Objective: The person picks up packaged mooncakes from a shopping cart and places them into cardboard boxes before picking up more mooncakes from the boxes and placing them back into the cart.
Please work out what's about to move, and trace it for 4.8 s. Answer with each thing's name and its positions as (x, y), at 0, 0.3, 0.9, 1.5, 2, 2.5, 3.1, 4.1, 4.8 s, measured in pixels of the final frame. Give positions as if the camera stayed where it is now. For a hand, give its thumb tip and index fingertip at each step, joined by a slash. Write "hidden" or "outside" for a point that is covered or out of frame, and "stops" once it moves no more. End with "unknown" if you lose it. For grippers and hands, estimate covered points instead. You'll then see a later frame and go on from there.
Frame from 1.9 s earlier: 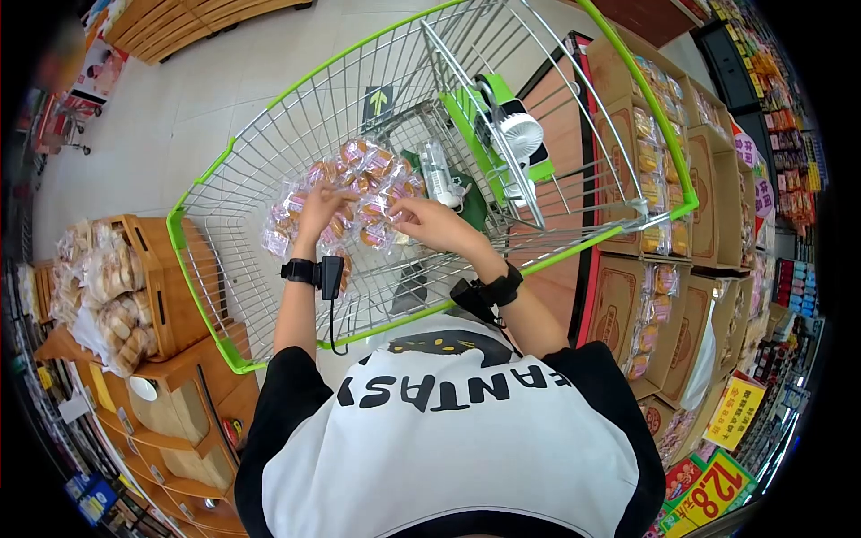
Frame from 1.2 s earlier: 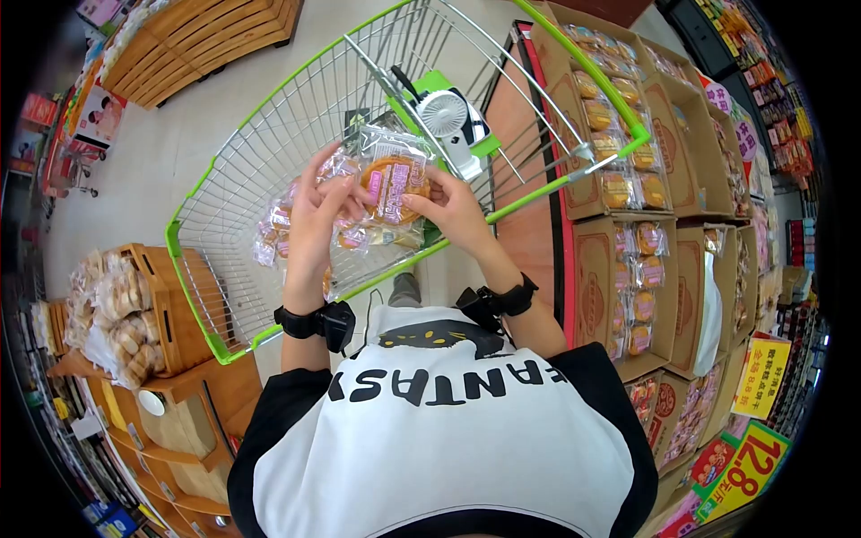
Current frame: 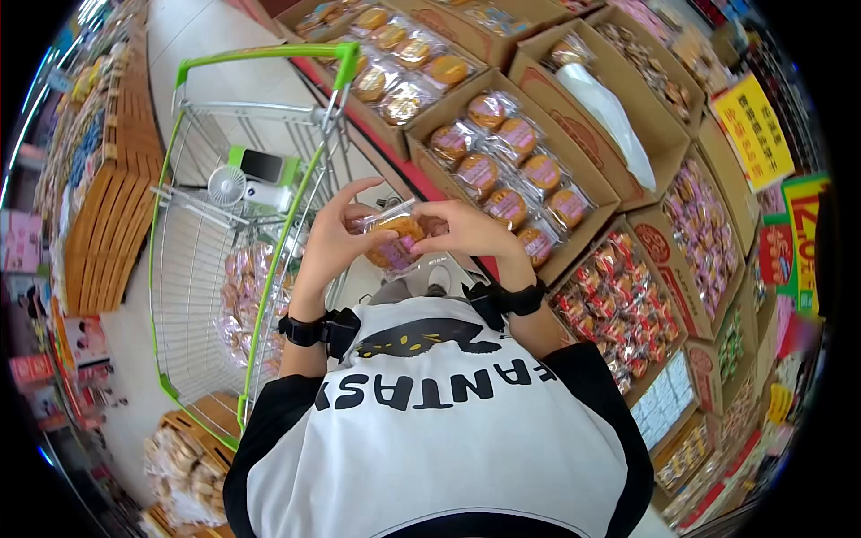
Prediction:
pink-label wrapped mooncakes: (393, 238) (460, 214) (552, 181) (547, 171) (544, 165) (544, 165) (528, 146) stops
left hand: (392, 234)/(379, 179) (460, 189)/(450, 139) (530, 192)/(538, 175) (522, 182)/(534, 162) (520, 198)/(538, 182) (518, 198)/(531, 186) (504, 203)/(520, 193) (325, 224)/(332, 208) (195, 317)/(192, 306)
right hand: (418, 254)/(404, 226) (487, 220)/(484, 203) (565, 188)/(570, 186) (555, 172)/(563, 173) (553, 172)/(566, 172) (544, 176)/(554, 169) (539, 164)/(545, 153) (380, 189)/(374, 176) (226, 274)/(224, 271)

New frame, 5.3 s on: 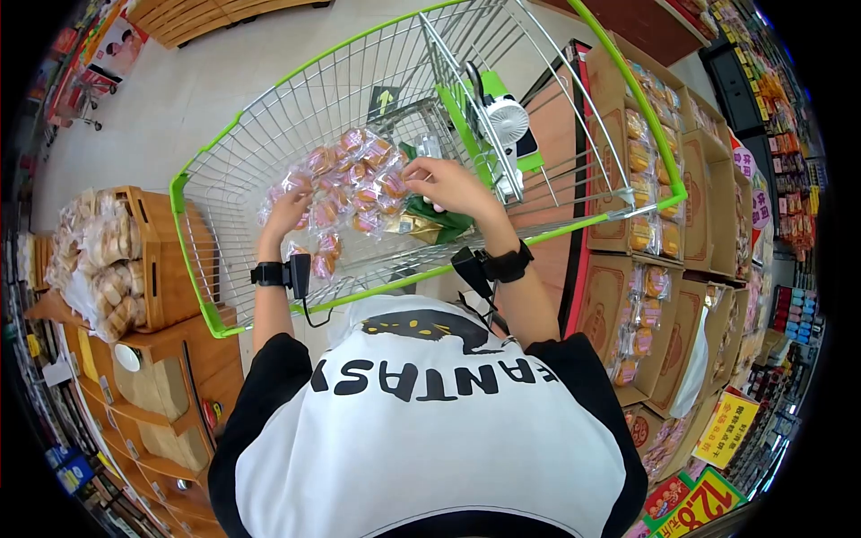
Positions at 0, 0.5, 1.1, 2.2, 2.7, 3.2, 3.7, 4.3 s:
pink-label wrapped mooncakes: hidden hidden (297, 255) (298, 237) (339, 151) (442, 156) (551, 229) (650, 320)
left hand: (306, 195)/(310, 186) (300, 221)/(299, 223) (311, 257)/(314, 252) (303, 237)/(295, 231) (335, 170)/(332, 162) (409, 193)/(417, 153) (485, 218)/(487, 178) (600, 301)/(607, 273)
right hand: (409, 181)/(408, 171) (340, 193)/(342, 186) (342, 217)/(344, 211) (355, 215)/(358, 214) (355, 178)/(362, 171) (419, 178)/(430, 157) (530, 232)/(526, 208) (633, 308)/(642, 286)

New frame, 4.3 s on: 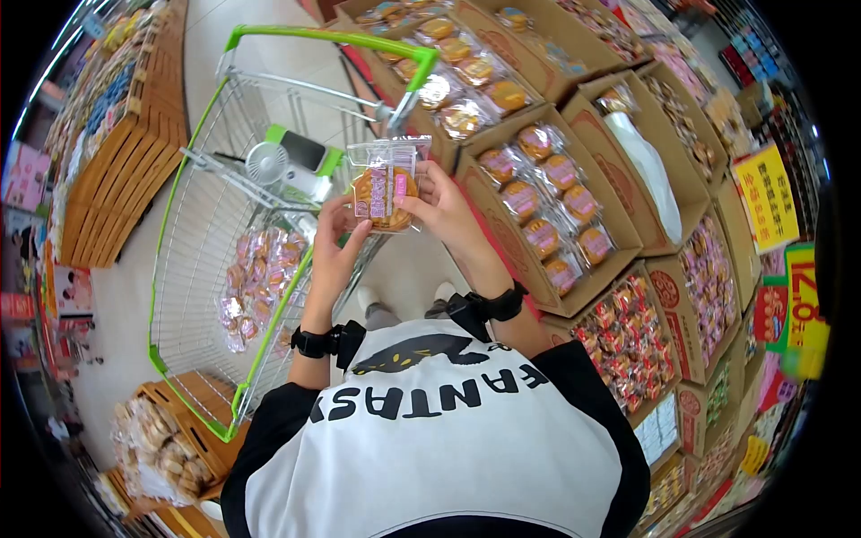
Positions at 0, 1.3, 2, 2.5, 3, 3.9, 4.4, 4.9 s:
pink-label wrapped mooncakes: (385, 194) (592, 250) (598, 241) (600, 241) (599, 239) (594, 230) stops
left hand: (367, 221)/(354, 194) (574, 254)/(579, 244) (588, 235)/(589, 231) (584, 239)/(585, 230) (577, 234)/(581, 229) (545, 187)/(551, 192) (435, 181)/(445, 178) (389, 210)/(400, 202)
right hand: (398, 197)/(402, 169) (595, 254)/(606, 255) (603, 245)/(618, 251) (583, 250)/(603, 235) (585, 244)/(608, 232) (575, 193)/(580, 184) (523, 194)/(519, 177) (465, 208)/(458, 192)

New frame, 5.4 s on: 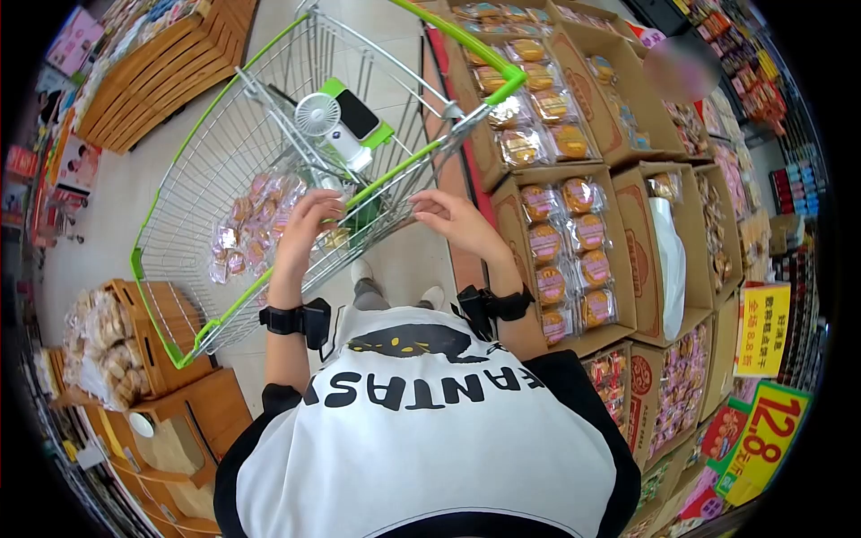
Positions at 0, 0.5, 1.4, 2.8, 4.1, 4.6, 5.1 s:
pink-label wrapped mooncakes: hidden hidden hidden (262, 276) (283, 142) (377, 184) (496, 250)
left hand: (327, 203)/(339, 193) (224, 197)/(232, 187) (237, 246)/(243, 249) (266, 264)/(253, 267) (258, 160)/(257, 139) (350, 164)/(338, 117) (504, 200)/(514, 170)
right hand: (421, 212)/(416, 196) (311, 209)/(303, 198) (233, 216)/(236, 213) (245, 228)/(250, 226) (286, 155)/(291, 129) (432, 191)/(415, 160) (502, 265)/(497, 233)

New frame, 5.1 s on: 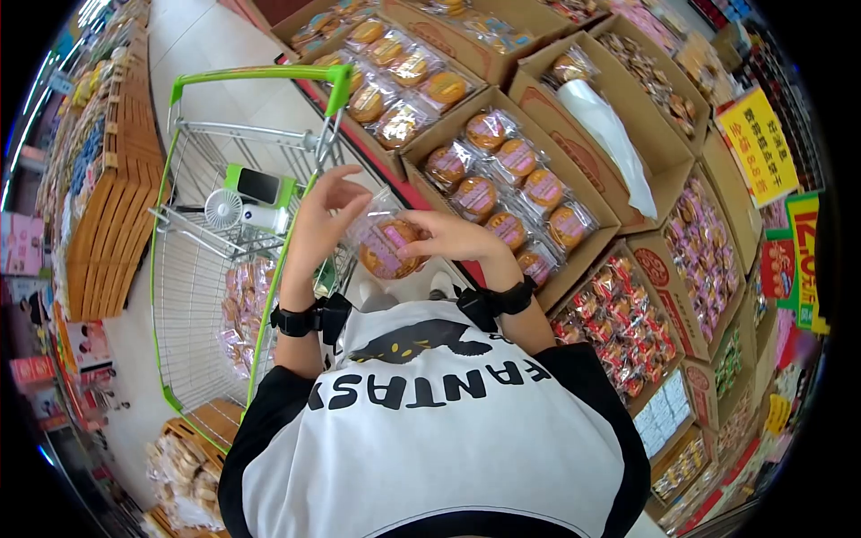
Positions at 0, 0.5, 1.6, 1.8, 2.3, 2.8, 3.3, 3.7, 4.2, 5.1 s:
pink-label wrapped mooncakes: (389, 245) (453, 182) (454, 155) (455, 157) (450, 156) stops
left hand: (364, 199)/(359, 166) (425, 189)/(421, 160) (442, 175)/(449, 155) (444, 179)/(451, 158) (443, 181)/(444, 168) (447, 181)/(455, 168) (457, 186)/(458, 169) (412, 203)/(418, 184) (331, 240)/(329, 238) (195, 317)/(191, 306)
right hand: (404, 255)/(388, 227) (463, 186)/(457, 177) (449, 165)/(453, 161) (449, 171)/(455, 172) (468, 162)/(476, 145) (465, 165)/(473, 154) (474, 176)/(482, 160) (436, 196)/(436, 180) (361, 213)/(352, 199) (207, 310)/(200, 305)

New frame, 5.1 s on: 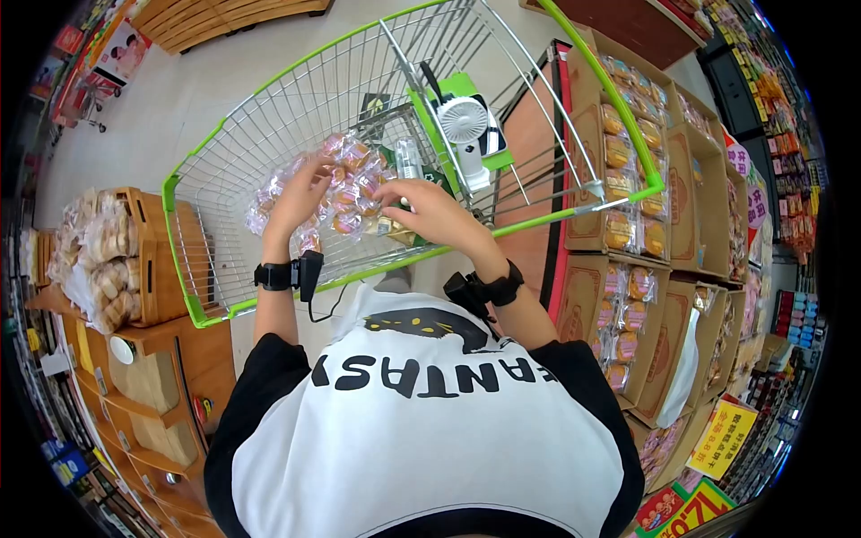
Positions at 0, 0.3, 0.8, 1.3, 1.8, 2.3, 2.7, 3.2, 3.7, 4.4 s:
pink-label wrapped mooncakes: hidden hidden (343, 218) (343, 218) (343, 218) (343, 218) (343, 218) (341, 215) (343, 193) (361, 177)
left hand: (329, 177)/(334, 161) (308, 166)/(310, 157) (311, 230)/(310, 227) (323, 245)/(317, 230) (325, 242)/(307, 228) (324, 243)/(303, 235) (324, 246)/(300, 237) (324, 240)/(296, 241) (340, 204)/(334, 218) (353, 175)/(349, 151)
right hand: (390, 209)/(382, 192) (340, 173)/(335, 164) (335, 194)/(333, 191) (345, 207)/(347, 207) (354, 209)/(355, 209) (354, 209)/(356, 208) (352, 209)/(353, 208) (344, 200)/(346, 199) (338, 187)/(340, 185) (353, 184)/(360, 164)

